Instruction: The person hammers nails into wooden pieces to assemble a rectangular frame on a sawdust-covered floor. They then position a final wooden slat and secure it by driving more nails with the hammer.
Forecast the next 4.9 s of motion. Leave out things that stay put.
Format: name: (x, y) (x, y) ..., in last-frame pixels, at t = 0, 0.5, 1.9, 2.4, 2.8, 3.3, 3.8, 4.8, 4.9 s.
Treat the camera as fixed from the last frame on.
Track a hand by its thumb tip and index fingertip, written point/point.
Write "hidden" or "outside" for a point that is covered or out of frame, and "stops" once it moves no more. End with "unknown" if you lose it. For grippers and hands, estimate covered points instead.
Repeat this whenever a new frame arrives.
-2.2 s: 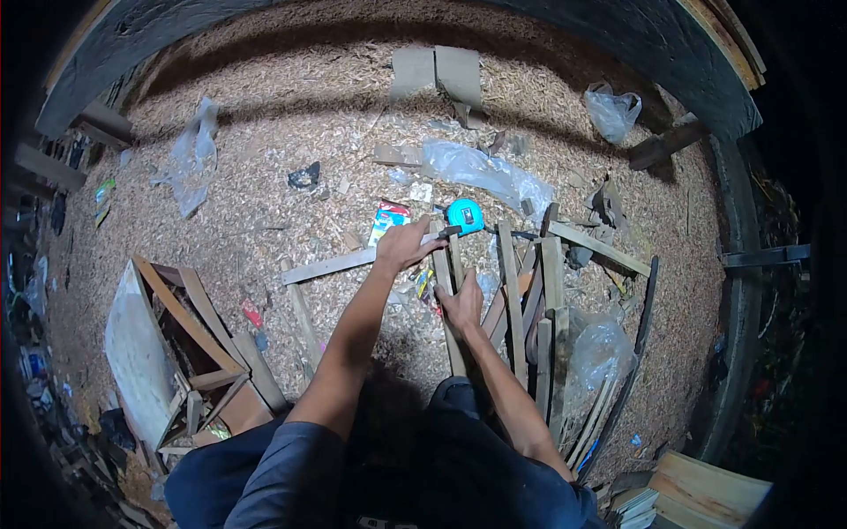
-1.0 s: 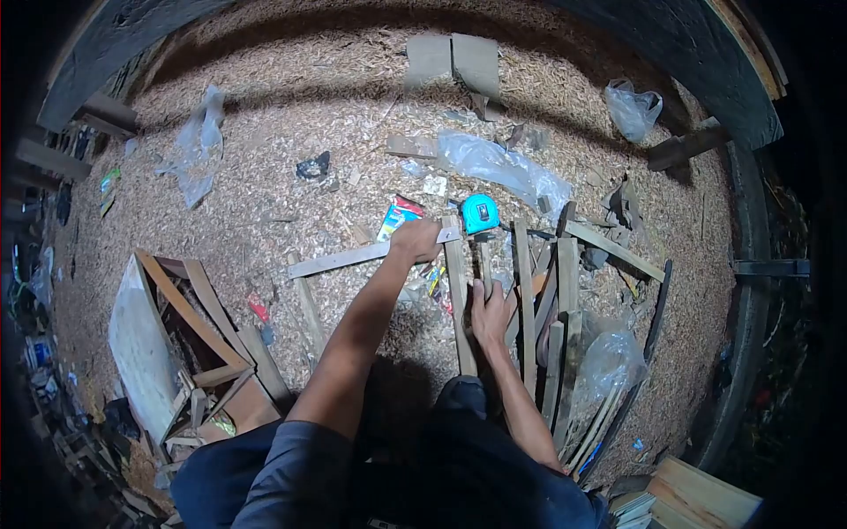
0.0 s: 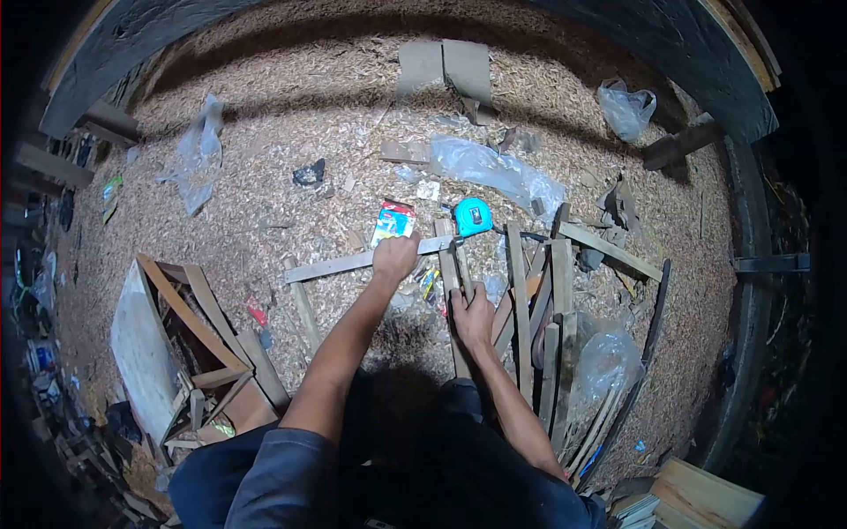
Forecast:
hammer with wooden handle: (464, 270) (471, 274) (471, 265) (457, 260) (454, 266) (467, 254) (477, 243) (464, 289) (453, 287)
right hand: (456, 290)/(467, 286) (444, 299)/(472, 294) (463, 282)/(471, 287) (463, 283)/(471, 266) (464, 286)/(468, 265) (463, 276)/(472, 270) (481, 264)/(488, 258) (431, 319)/(465, 301) (432, 321)/(463, 303)

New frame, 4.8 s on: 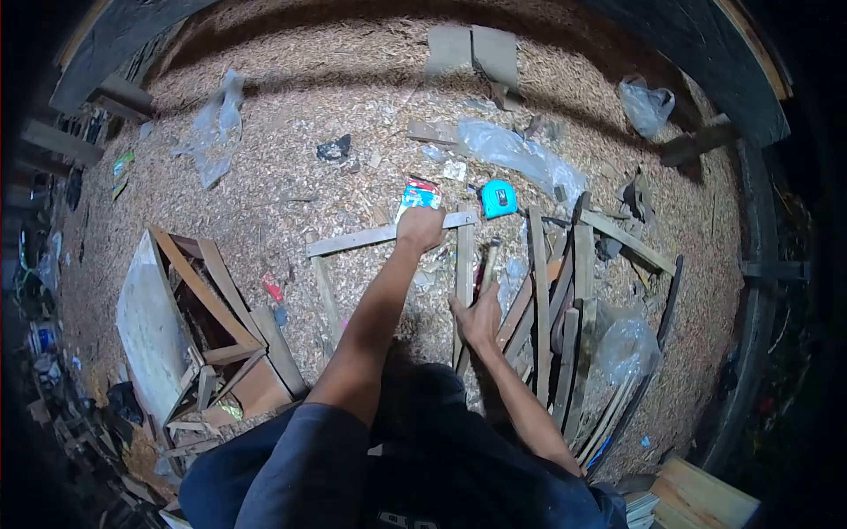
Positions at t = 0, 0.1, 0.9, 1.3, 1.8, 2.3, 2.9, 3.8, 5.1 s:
hammer with wooden handle: (488, 270) (478, 267) (488, 269) (493, 273) (489, 241) (497, 245) (476, 228) (483, 196) (488, 229)
left hand: (443, 230)/(433, 221) (444, 229)/(436, 217) (446, 196)/(437, 187) (441, 193)/(431, 180) (438, 187)/(429, 181) (434, 188)/(426, 180) (435, 187)/(425, 179) (467, 215)/(462, 207) (466, 217)/(458, 211)
right hand: (454, 299)/(489, 281) (456, 300)/(487, 283) (470, 296)/(495, 283) (481, 287)/(499, 286) (488, 259)/(494, 252) (491, 257)/(499, 244) (470, 241)/(477, 231) (470, 214)/(479, 214) (491, 248)/(502, 253)

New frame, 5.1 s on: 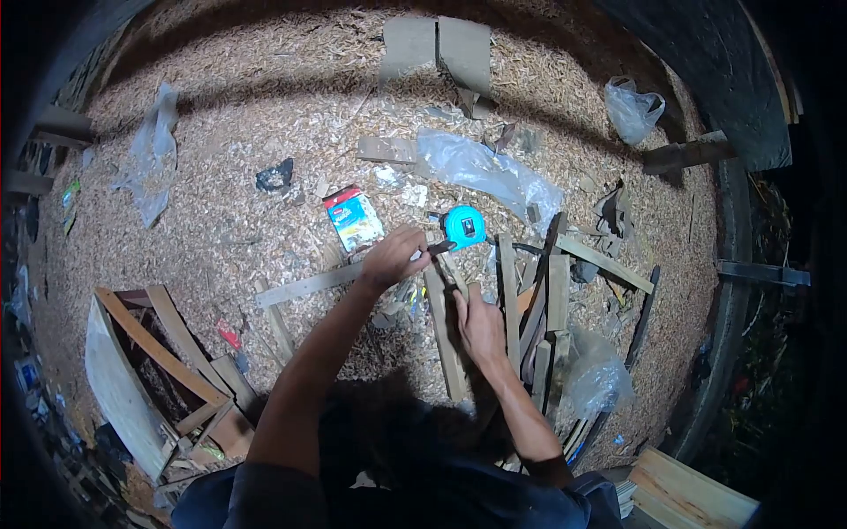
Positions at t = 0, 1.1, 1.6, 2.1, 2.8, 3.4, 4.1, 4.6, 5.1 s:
hammer with wooden handle: (454, 271) (453, 271) (454, 274) (452, 278) (458, 273) (473, 281) (464, 280) (455, 276) (483, 282)
left hand: (428, 255)/(419, 250) (428, 256)/(419, 246) (429, 256)/(422, 247) (428, 256)/(422, 248) (429, 259)/(421, 248) (425, 259)/(422, 248) (403, 226)/(399, 213) stops

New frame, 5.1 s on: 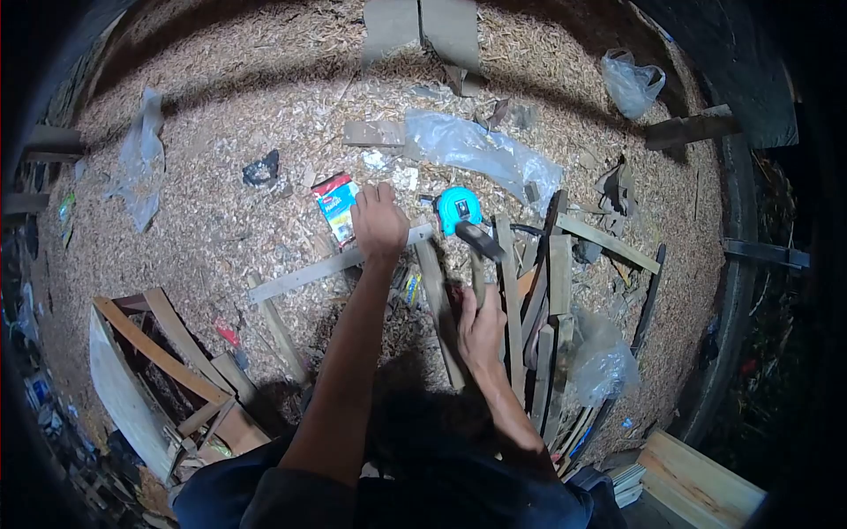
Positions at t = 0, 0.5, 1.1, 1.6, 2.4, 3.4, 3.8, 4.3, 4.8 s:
hammer with wooden handle: (478, 267) (469, 263) (481, 257) (445, 261) (470, 254) (475, 254) (471, 264) (470, 262) (449, 260)
right hand: (466, 288)/(474, 289) (460, 289)/(467, 289) (469, 285)/(481, 286) (448, 282)/(460, 284) (458, 285)/(470, 283) (468, 287)/(477, 286) (458, 287)/(468, 285) (462, 283)/(471, 285) (457, 288)/(465, 286)

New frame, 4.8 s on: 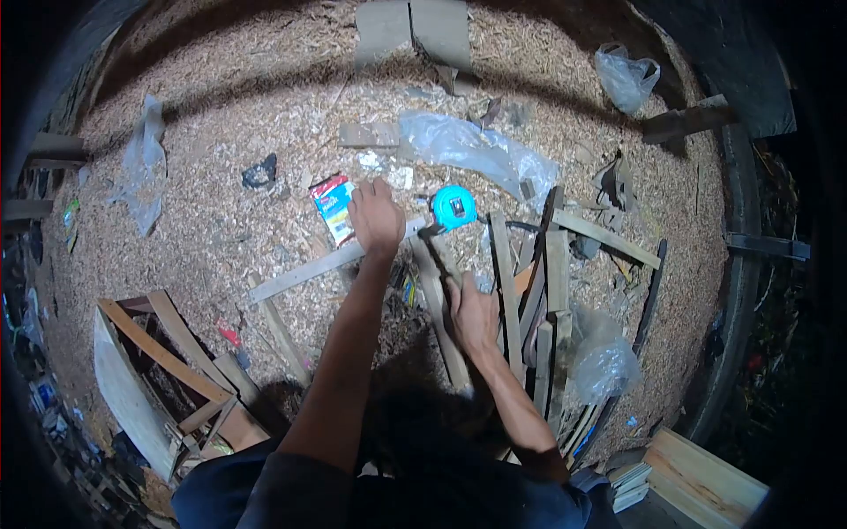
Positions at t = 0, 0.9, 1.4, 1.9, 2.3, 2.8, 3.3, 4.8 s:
hammer with wooden handle: (445, 258) (485, 265) (459, 260) (451, 248) (456, 267) (441, 271) (447, 279) (456, 283)
L-shaped wooden slat frame: (328, 262) (329, 261) (327, 262) (328, 261) (328, 262) (326, 263) (326, 265) (330, 292)
left hand: (386, 200)/(381, 191) (386, 198)/(382, 190) (384, 198)/(382, 191) (384, 194)/(381, 186) (390, 198)/(386, 191) (384, 202)/(369, 192) (390, 211)/(375, 199) (426, 304)/(399, 280)

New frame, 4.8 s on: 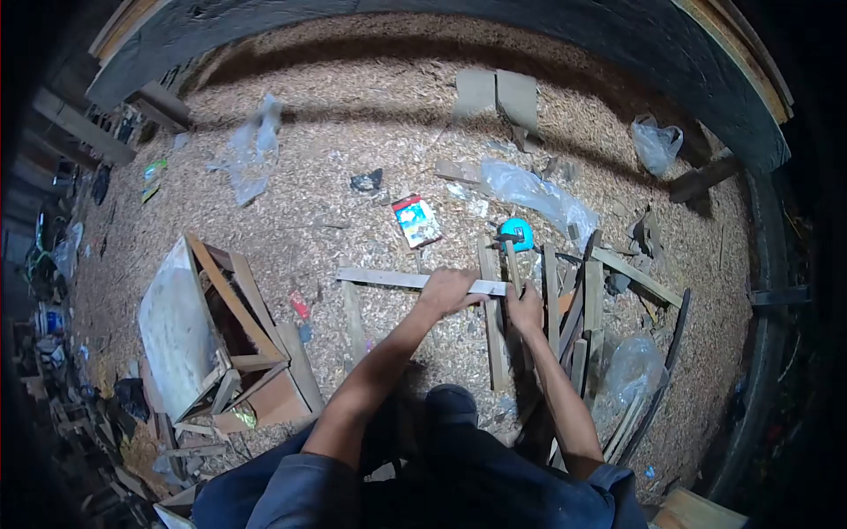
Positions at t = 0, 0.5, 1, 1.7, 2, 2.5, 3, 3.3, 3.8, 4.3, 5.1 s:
L-shaped wooden slat frame: (410, 280) (384, 226) (406, 186) (444, 215) (412, 212) (336, 243) (347, 228) (379, 248) (429, 313) (479, 312) (455, 348)
left hand: (489, 301)/(469, 281) (266, 147)/(342, 162) (279, 148)/(290, 117) (309, 158)/(327, 204) (262, 177)/(281, 227) (190, 217)/(240, 212) (219, 186)/(236, 179) (295, 227)/(294, 166) (467, 354)/(489, 305) (491, 303)/(500, 275) (474, 354)/(473, 317)
right hand: (509, 282)/(518, 280) (426, 307)/(431, 286) (486, 250)/(475, 260) (532, 259)/(540, 228) (532, 231)/(522, 209) (421, 268)/(410, 271) (411, 298)/(430, 277) (416, 320)/(419, 305) (372, 347)/(371, 336) (495, 333)/(508, 283) (482, 346)/(497, 320)

